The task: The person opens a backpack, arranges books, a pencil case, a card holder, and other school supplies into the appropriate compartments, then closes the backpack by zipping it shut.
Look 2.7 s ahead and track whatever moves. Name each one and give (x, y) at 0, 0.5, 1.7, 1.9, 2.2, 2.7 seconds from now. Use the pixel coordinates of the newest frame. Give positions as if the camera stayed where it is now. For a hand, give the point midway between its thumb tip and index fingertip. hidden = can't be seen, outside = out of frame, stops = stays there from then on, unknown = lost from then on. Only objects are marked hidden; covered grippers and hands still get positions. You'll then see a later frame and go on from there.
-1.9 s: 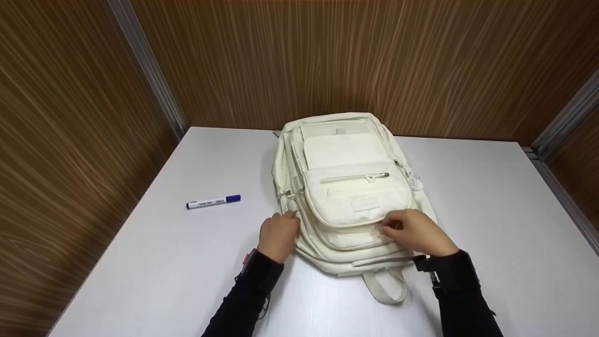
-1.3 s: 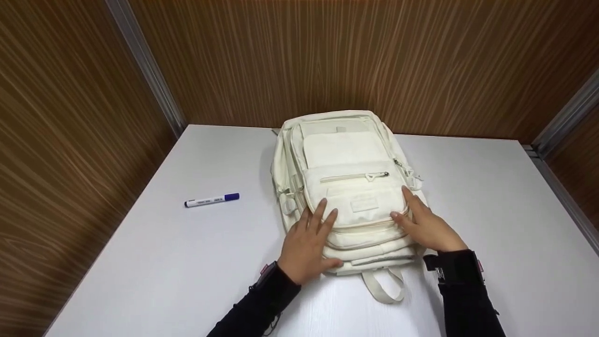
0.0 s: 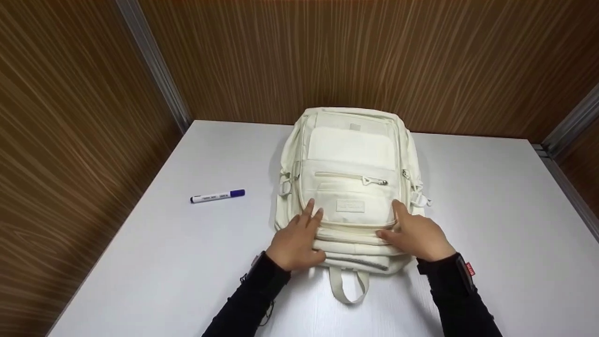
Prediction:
white marker with blue cap: (217, 197) (217, 197) (231, 198) (237, 207) (253, 204) hidden
left hand: (324, 227) (296, 200) (232, 200) (236, 205) (255, 202) unknown

